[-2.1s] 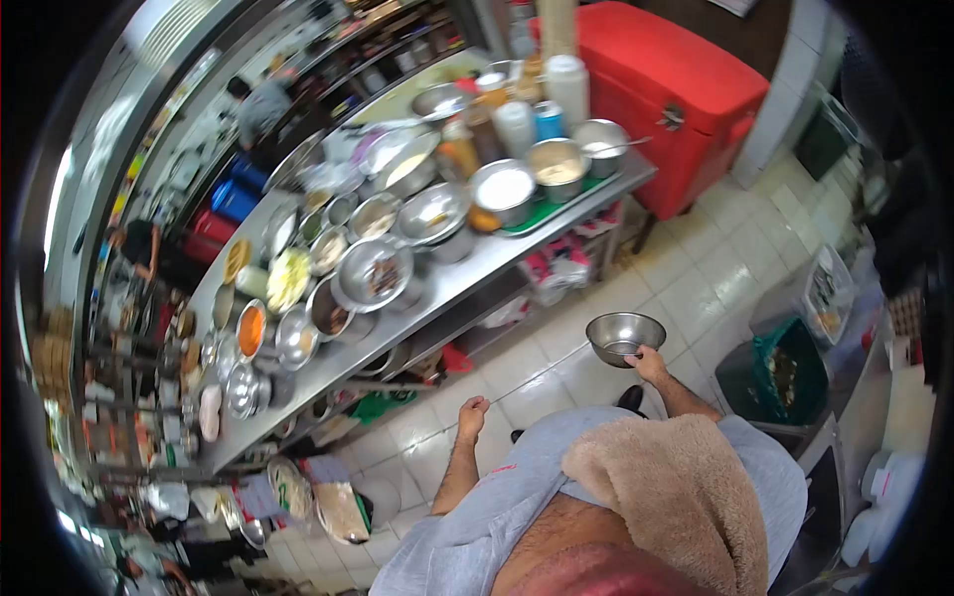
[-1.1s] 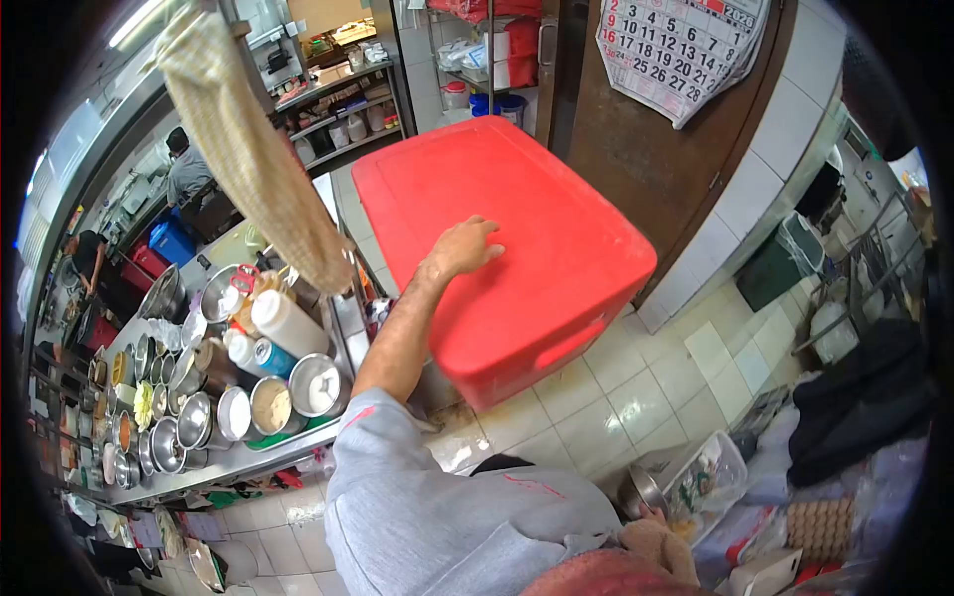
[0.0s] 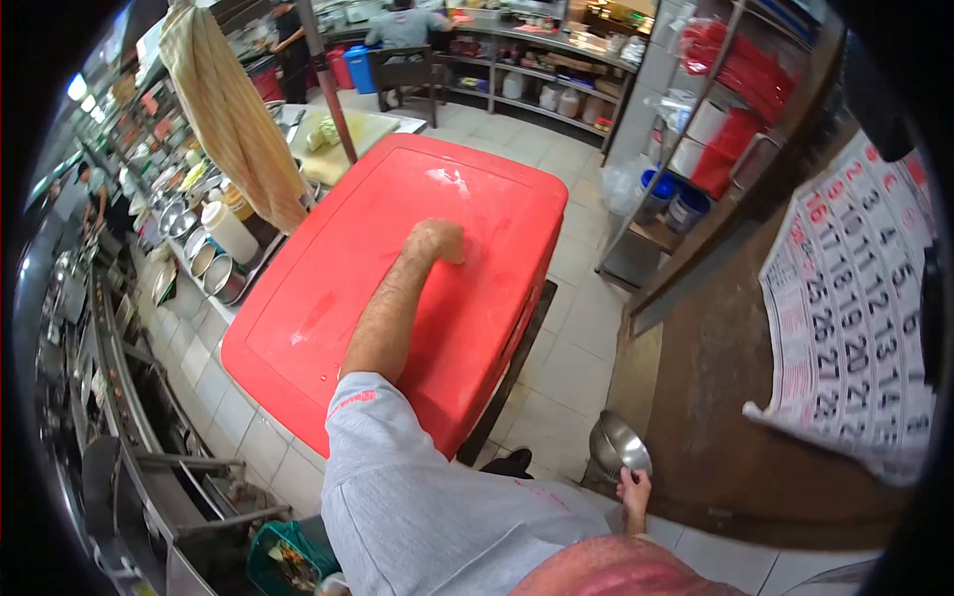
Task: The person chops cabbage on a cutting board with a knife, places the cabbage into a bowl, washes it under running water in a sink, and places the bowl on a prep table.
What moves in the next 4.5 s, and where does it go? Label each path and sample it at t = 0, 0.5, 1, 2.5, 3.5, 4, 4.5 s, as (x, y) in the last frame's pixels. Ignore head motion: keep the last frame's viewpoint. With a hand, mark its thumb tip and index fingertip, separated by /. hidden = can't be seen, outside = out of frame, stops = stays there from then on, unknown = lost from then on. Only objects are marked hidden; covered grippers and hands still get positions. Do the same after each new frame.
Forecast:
perforated steel colander bowl: (619, 447) (650, 309) (597, 197) (338, 92) (283, 140) stops
small cabbage scrap: hidden hidden hidden hidden (326, 115) (323, 116) (299, 106)
left hand: (455, 262)/(447, 248) (479, 232)/(447, 232) (451, 186)/(430, 208) (354, 108)/(339, 104) (333, 116)/(326, 120) (328, 113)/(326, 115) (300, 104)/(299, 106)
right hand: (623, 468)/(626, 475) (657, 324)/(660, 328) (609, 207)/(614, 208) (363, 78)/(361, 78) (312, 112)/(306, 114) (289, 103)/(282, 100) (281, 96)/(279, 96)

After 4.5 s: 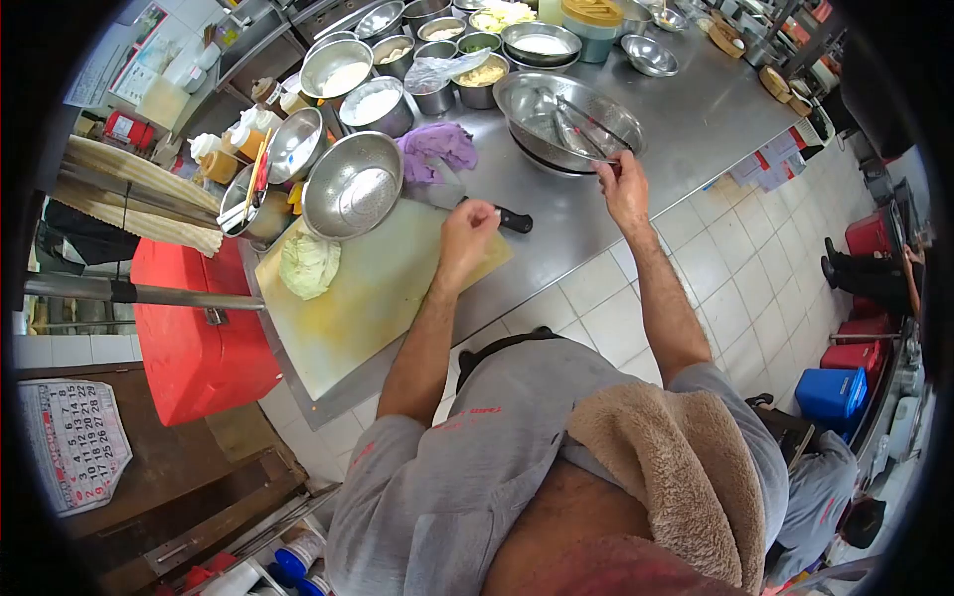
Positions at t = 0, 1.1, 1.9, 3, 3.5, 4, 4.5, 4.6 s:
pale green cabbage: (309, 264) (314, 261) (312, 316) (316, 309) stops
long black-handled knife: (459, 203) (451, 205) (418, 311) (371, 306) (354, 308) (352, 321) (348, 314) (344, 314)
left hand: (495, 218)/(491, 216) (329, 273)/(300, 241) (307, 317)/(284, 299) (314, 298)/(302, 284) (310, 297)/(307, 283) stops
right hand: (594, 164)/(609, 161) (478, 233)/(473, 202) (476, 356)/(476, 337) (413, 346)/(392, 310) (401, 363)/(383, 322) (398, 371)/(381, 332) (386, 360)/(368, 322) (387, 365)/(367, 326)

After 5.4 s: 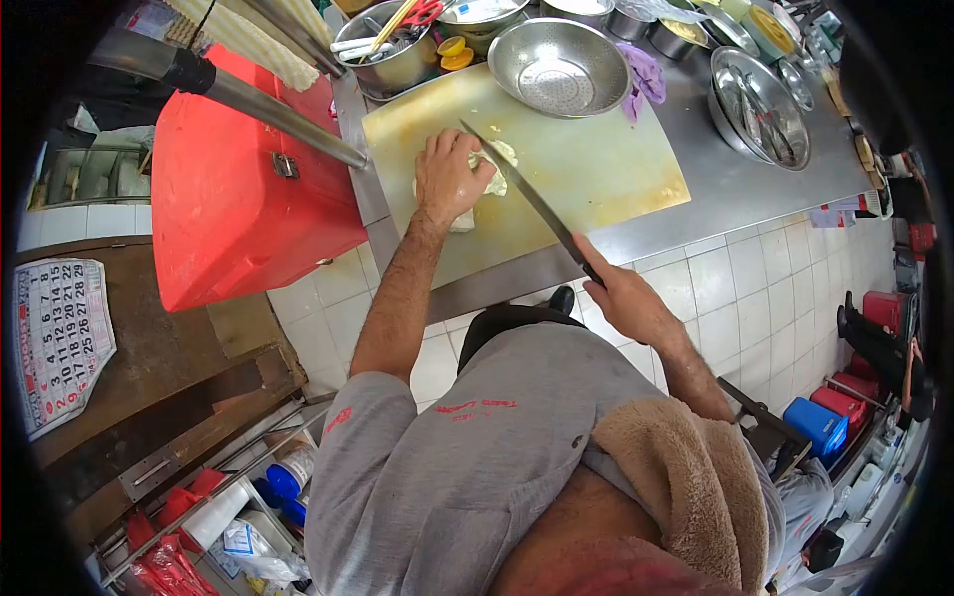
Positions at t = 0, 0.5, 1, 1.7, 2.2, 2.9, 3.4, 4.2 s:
long black-handled knife: (537, 203) (517, 199) (543, 196) (513, 199) (536, 192) (499, 192) (525, 202) (504, 203)
left hand: (482, 164)/(474, 149) (482, 163)/(471, 146) (476, 160)/(465, 144) (477, 161)/(464, 148) (468, 166)/(462, 154) (472, 167)/(462, 153) (467, 167)/(455, 154) (468, 167)/(449, 152)
right hand: (590, 287)/(583, 231) (556, 264)/(547, 216) (591, 276)/(582, 218) (547, 251)/(535, 201) (582, 272)/(573, 216) (538, 241)/(524, 193) (586, 275)/(570, 220) (540, 256)/(524, 212)

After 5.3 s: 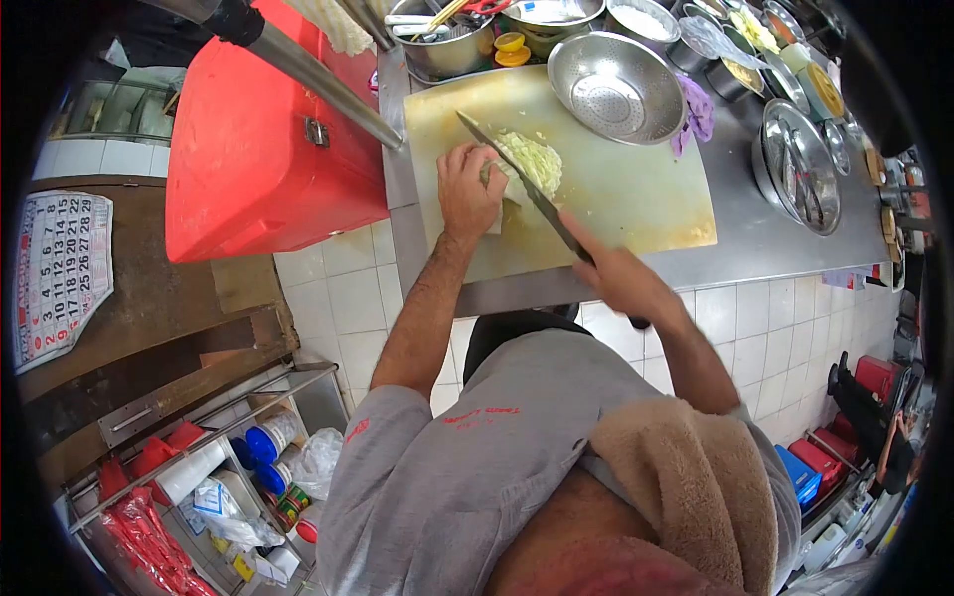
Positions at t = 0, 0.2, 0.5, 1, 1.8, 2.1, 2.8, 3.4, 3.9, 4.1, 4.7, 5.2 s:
pale green cabbage: (513, 171) (512, 175) (515, 176) (512, 177) (512, 176) (524, 174) (540, 206) (540, 206) (539, 213) (559, 208) (512, 189) (510, 185)
long black-handled knife: (543, 206) (531, 204) (537, 196) (558, 217) (522, 211) (551, 222) (650, 228) (669, 237) (682, 221) (660, 219) (556, 215) (538, 215)
left hand: (495, 169)/(492, 155) (494, 169)/(492, 154) (489, 170)/(483, 157) (491, 170)/(487, 156) (489, 169)/(487, 156) (493, 171)/(491, 158) (607, 283)/(622, 271) (596, 288)/(607, 277) (597, 222)/(596, 200) (565, 187)/(556, 161) (479, 163)/(471, 155) (479, 167)/(475, 159)
right hand: (586, 271)/(573, 216) (560, 265)/(548, 217) (573, 249)/(561, 199) (607, 296)/(594, 237) (556, 266)/(542, 222) (583, 272)/(573, 224) (654, 304)/(681, 252) (665, 322)/(687, 267) (673, 316)/(697, 256) (659, 307)/(675, 265) (595, 297)/(596, 243) (587, 289)/(575, 238)

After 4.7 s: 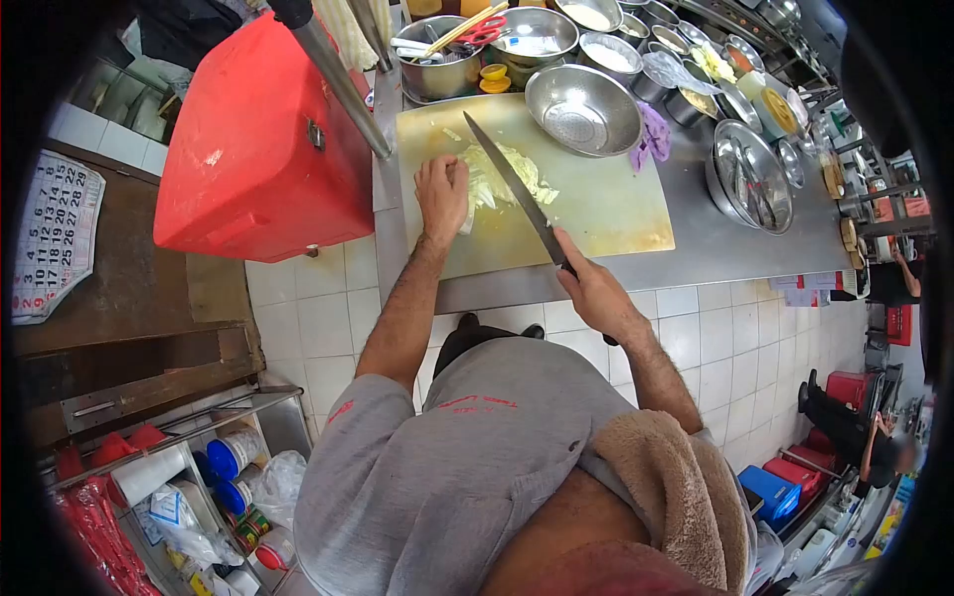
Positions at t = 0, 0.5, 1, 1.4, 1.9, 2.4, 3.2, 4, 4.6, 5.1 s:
pale green cabbage: (490, 182) (489, 178) (486, 169) stops
long black-handled knife: (528, 206) (512, 204) (495, 192) (506, 206) (498, 207) (514, 212) (505, 213) (503, 199) (492, 199) (498, 212)
right hand: (563, 278)/(563, 229) (555, 271)/(545, 223) (530, 247)/(519, 206) (534, 248)/(523, 205) (521, 247)/(514, 207) (560, 278)/(547, 225) (536, 259)/(523, 210) (546, 261)/(533, 209) (522, 241)/(509, 197) (530, 251)/(513, 207)

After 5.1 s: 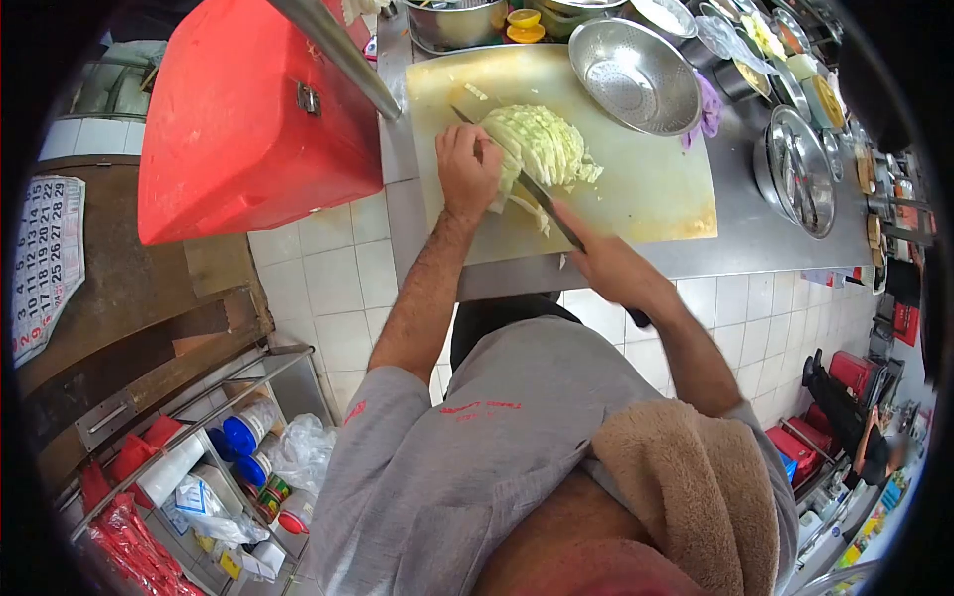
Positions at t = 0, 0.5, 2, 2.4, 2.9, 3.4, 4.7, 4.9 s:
long black-handled knife: (540, 200) (533, 192) (614, 287) (616, 271) (545, 205) (526, 186) (538, 209) (514, 184)
left hand: (486, 146)/(484, 142) (484, 143)/(480, 138) (504, 158)/(481, 140) (483, 156)/(471, 145) stops
right hand: (575, 247)/(558, 195) (561, 238)/(545, 188) (657, 343)/(653, 301) (659, 348)/(657, 299) (592, 284)/(579, 229) (573, 255)/(557, 200) (592, 298)/(576, 239) (552, 246)/(537, 193)

